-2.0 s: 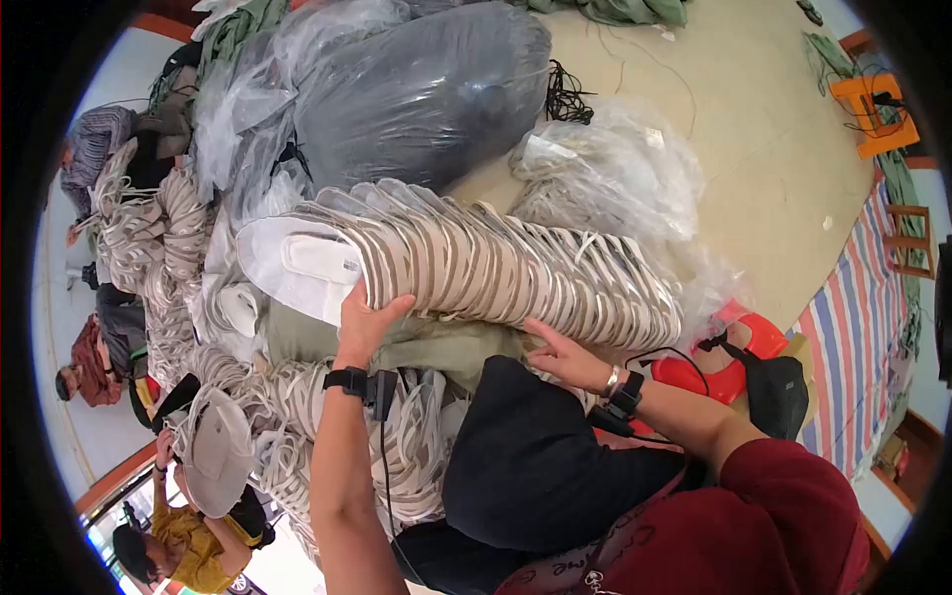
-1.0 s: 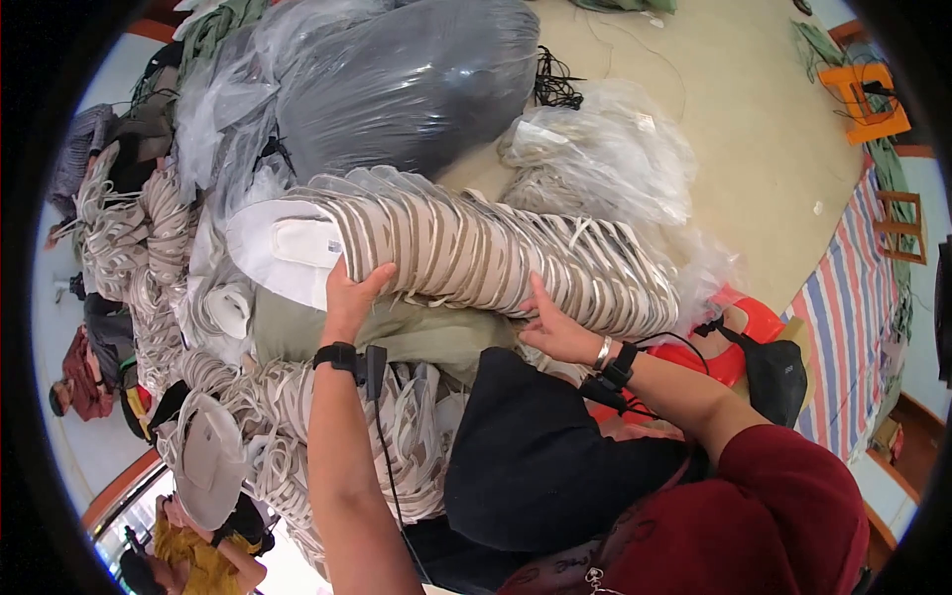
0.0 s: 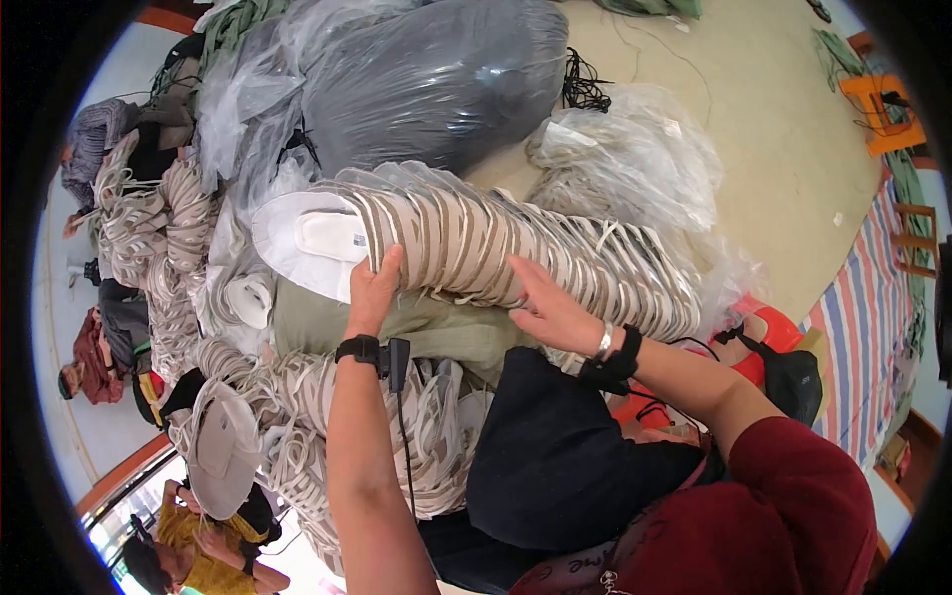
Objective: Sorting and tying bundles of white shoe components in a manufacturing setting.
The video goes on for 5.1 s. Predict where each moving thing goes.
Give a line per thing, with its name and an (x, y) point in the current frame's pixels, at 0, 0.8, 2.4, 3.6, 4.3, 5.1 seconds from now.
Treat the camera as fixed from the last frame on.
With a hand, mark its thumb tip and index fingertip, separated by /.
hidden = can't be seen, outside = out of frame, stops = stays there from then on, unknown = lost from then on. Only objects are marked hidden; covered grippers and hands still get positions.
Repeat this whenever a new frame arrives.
stack of beige and white shoe uppers: (409, 238) (416, 236) (416, 241) (422, 240) (410, 241) (366, 265)
left hand: (398, 245)/(397, 248) (396, 244)/(394, 241) (397, 243)/(395, 240) (403, 243)/(402, 241) (350, 263)/(362, 258) (329, 307)/(336, 303)
right hand: (518, 313)/(515, 255) (504, 325)/(496, 275) (547, 320)/(544, 281) (548, 295)/(570, 290) (538, 244)/(538, 211) (490, 242)/(491, 216)

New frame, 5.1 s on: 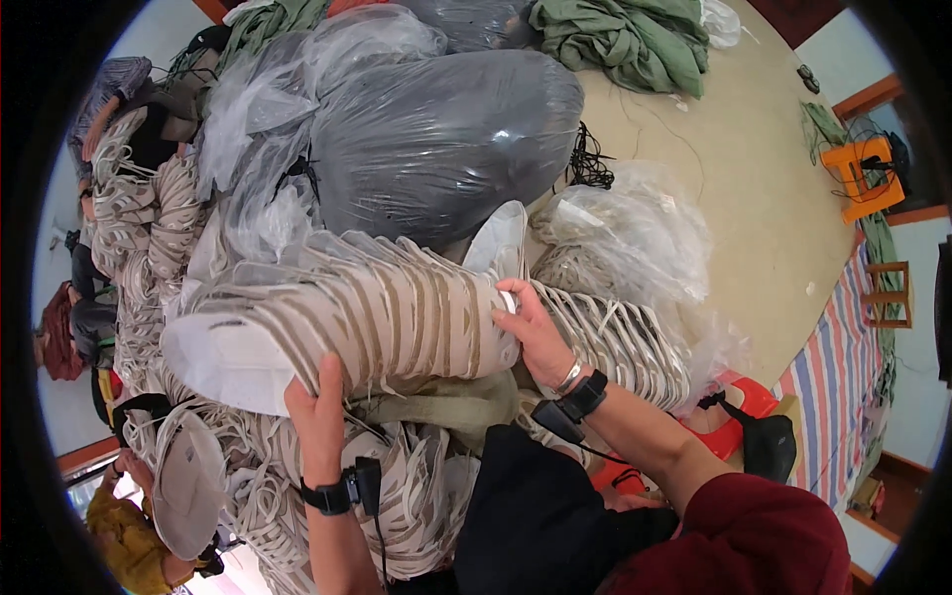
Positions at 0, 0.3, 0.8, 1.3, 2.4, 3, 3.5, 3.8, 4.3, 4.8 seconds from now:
stack of beige and white shoe uppers: (357, 315) (323, 290) (354, 233) (360, 225) (366, 215) stops
stack of beige and white shoe uppers: (602, 335) (602, 335) (602, 335) (602, 335) (602, 335) (568, 329) (602, 339) (595, 347) (581, 338) (584, 335)
left hand: (326, 357)/(331, 352) (272, 373)/(273, 355) (345, 278)/(347, 277) (347, 265)/(348, 255) (495, 355)/(485, 312) (541, 354)/(524, 348) (528, 399)/(524, 375) (549, 401)/(544, 388) (545, 389)/(541, 373) (542, 395)/(527, 379)
right hand: (496, 311)/(497, 284) (488, 275)/(488, 237) (457, 207)/(458, 179) (455, 225)/(458, 178) (473, 208)/(485, 171) (573, 223)/(593, 187) (690, 307)/(712, 288) (688, 358)/(703, 357) (656, 365)/(665, 373) (652, 368)/(654, 370)

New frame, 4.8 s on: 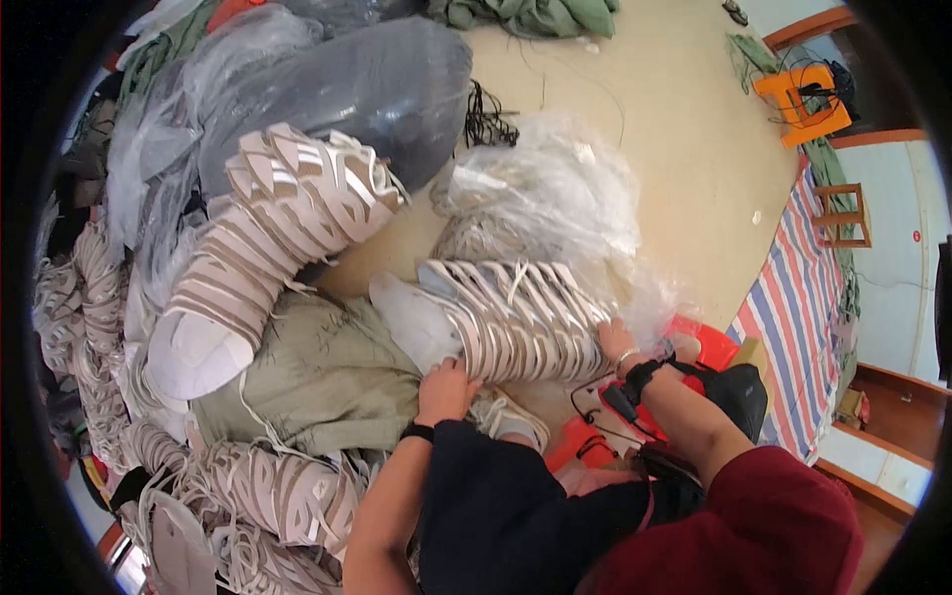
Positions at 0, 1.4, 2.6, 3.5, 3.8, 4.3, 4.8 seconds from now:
right hand: (593, 327)/(596, 328) (462, 561)/(419, 545) (452, 377)/(446, 354) (459, 391)/(451, 363) stops

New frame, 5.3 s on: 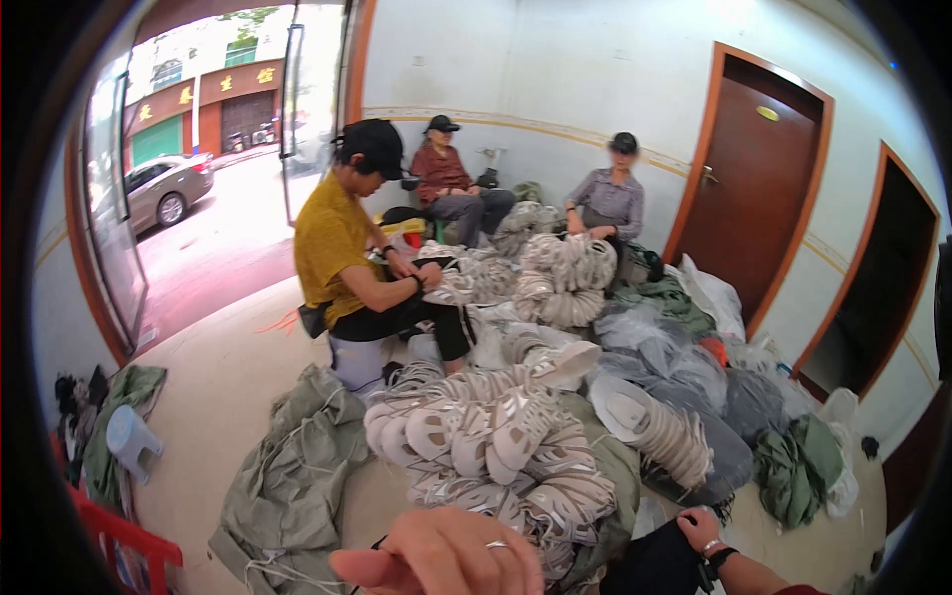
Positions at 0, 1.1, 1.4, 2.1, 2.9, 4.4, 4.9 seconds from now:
left hand: (327, 569)/outside (320, 575)/outside (325, 561)/outside outside outside outside outside
right hand: (680, 520)/(681, 517) (676, 521)/(677, 518) (679, 518)/(680, 515) (678, 520)/(681, 516) (698, 556)/(700, 546) (702, 552)/(709, 524) (695, 547)/(696, 509)

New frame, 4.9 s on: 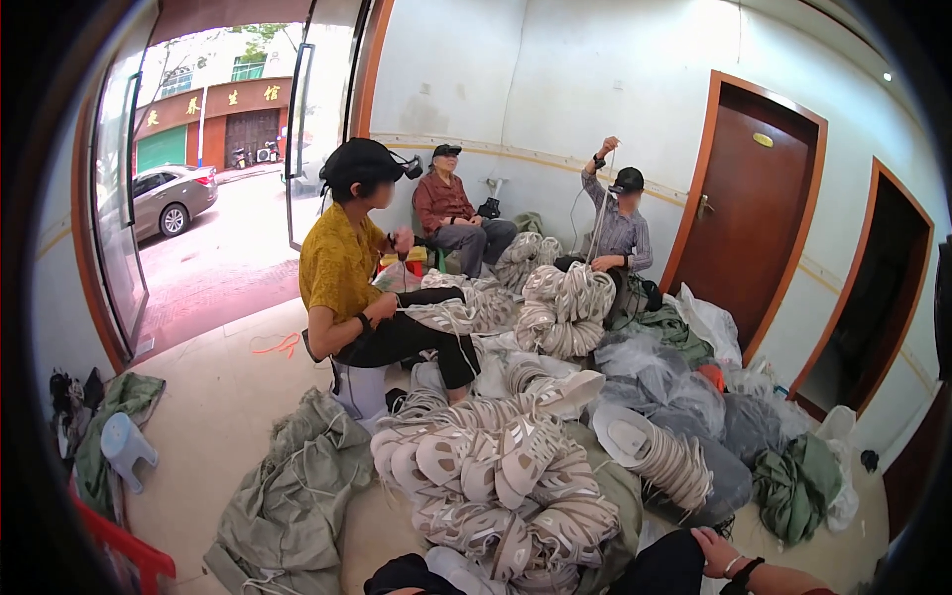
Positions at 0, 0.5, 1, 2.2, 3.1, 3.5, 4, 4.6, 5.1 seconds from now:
right hand: (700, 566)/(700, 529) (694, 573)/(670, 557) (697, 590)/(667, 573) (700, 584)/(669, 573) (706, 586)/(672, 573) unknown

